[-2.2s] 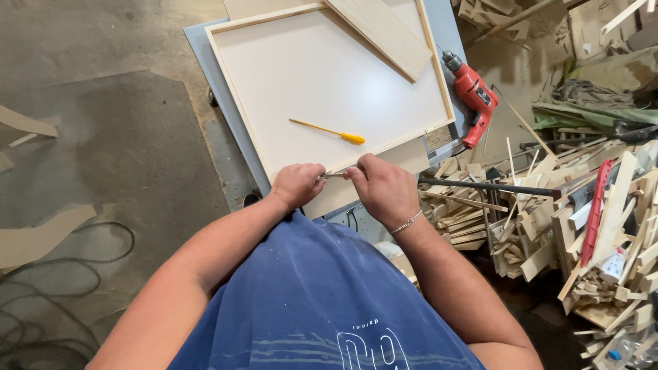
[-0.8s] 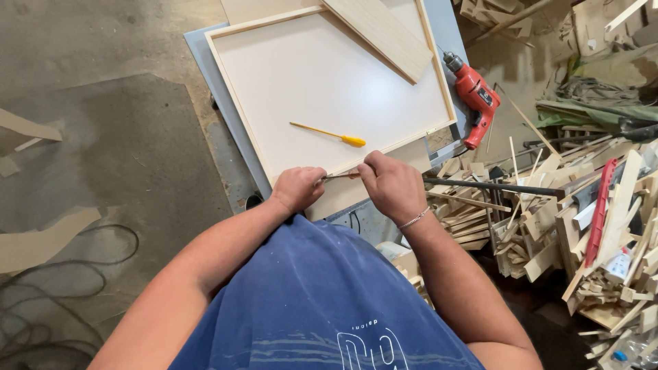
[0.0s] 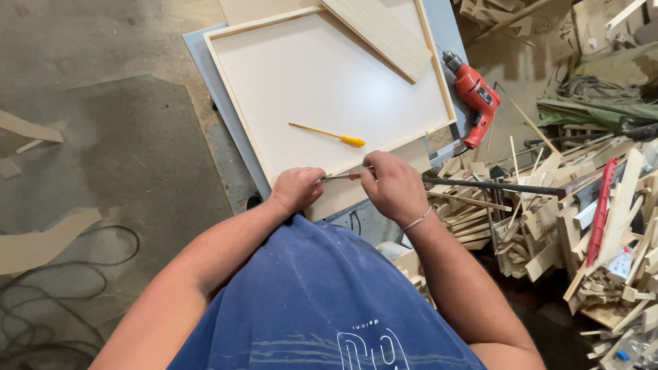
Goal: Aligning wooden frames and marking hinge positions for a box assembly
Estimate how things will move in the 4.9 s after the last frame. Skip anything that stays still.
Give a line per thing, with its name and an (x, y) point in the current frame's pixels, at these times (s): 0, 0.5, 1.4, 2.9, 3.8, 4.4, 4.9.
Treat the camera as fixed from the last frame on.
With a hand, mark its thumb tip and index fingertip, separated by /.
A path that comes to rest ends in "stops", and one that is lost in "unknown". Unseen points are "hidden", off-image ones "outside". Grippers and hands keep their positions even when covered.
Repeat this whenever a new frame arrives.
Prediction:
orange-handled screwdriver: (353, 176) (352, 175) (374, 174) (360, 114) stops
right hand: (360, 172)/(366, 163) (358, 170)/(368, 168) (386, 174)/(387, 168) (323, 168)/(315, 169) (330, 181)/(335, 174) (320, 178)/(322, 174) (325, 178)/(326, 174)

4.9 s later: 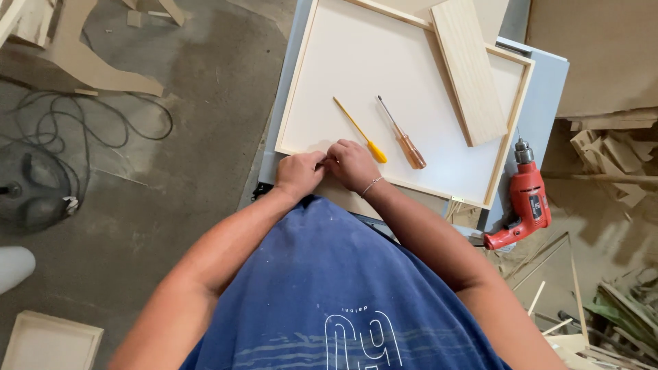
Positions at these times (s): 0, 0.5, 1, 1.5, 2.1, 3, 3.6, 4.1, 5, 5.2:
orange-handled screwdriver: (401, 135) (401, 135) (401, 135) (401, 135) (401, 135) (401, 135) (401, 135) (398, 137) (351, 167) (346, 165)
left hand: (323, 165)/(323, 159) (313, 165)/(312, 161) stops
right hand: (329, 163)/(333, 161) (342, 165)/(345, 165) (329, 167)/(332, 163) (330, 162)/(332, 161) (327, 162)/(331, 162) (326, 167)/(330, 164) (326, 167)/(329, 165) (401, 150)/(417, 141) (363, 171)/(369, 162) (355, 170)/(362, 160)

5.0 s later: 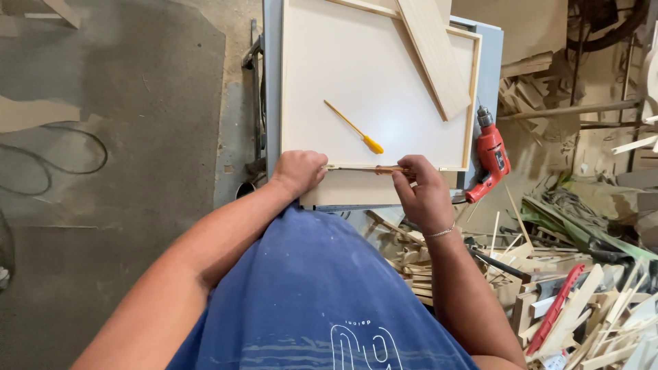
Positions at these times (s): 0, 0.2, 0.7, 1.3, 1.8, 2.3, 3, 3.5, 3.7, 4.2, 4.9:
orange-handled screwdriver: (378, 170) (373, 169) (370, 167) (368, 168) stops
right hand: (396, 173)/(400, 164) (388, 173)/(393, 162) (387, 171)/(391, 162) (384, 174)/(387, 164) (369, 178)/(372, 173) (369, 177)/(380, 148) (384, 181)/(383, 165) (378, 166)/(395, 160) (380, 174)/(396, 167) (381, 180)/(380, 163) (375, 176)/(389, 169)

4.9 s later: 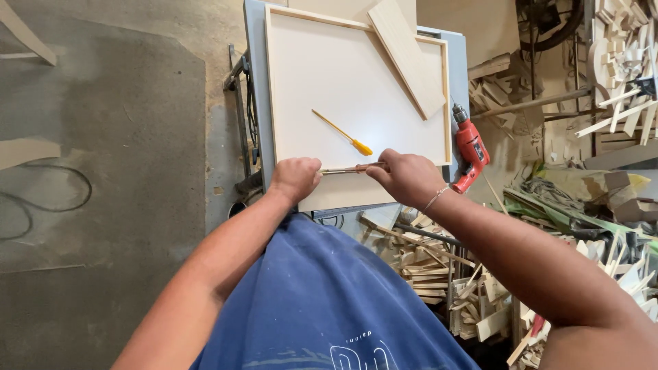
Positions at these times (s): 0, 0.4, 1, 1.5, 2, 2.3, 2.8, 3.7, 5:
right hand: (369, 173)/(381, 165) (373, 164)/(386, 166) (371, 168)/(386, 168) (369, 177)/(366, 164) (364, 165)/(381, 163) (369, 178)/(367, 164) (365, 168)/(372, 164) (373, 172)/(365, 163) (371, 172)/(367, 167)

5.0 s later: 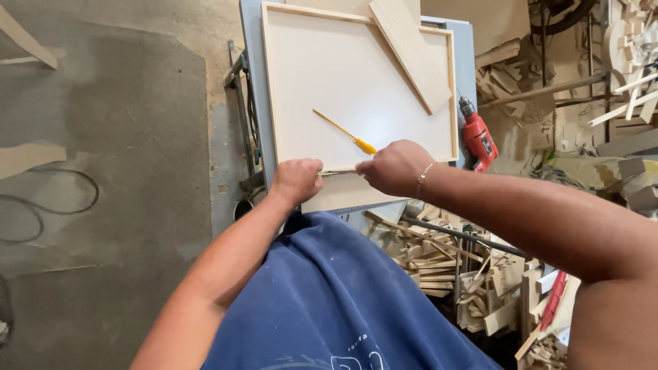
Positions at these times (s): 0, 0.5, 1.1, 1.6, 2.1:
orange-handled screwdriver: (357, 171) (354, 170) (397, 147) (389, 124) (394, 124)
left hand: (317, 178)/(315, 175) (317, 177)/(316, 174) (321, 175)/(319, 168) (313, 181)/(311, 175) (307, 204)/(304, 205)
right hand: (375, 175)/(371, 171) (376, 172)/(363, 169) (402, 164)/(404, 161) (388, 136)/(395, 132) (479, 164)/(478, 175)

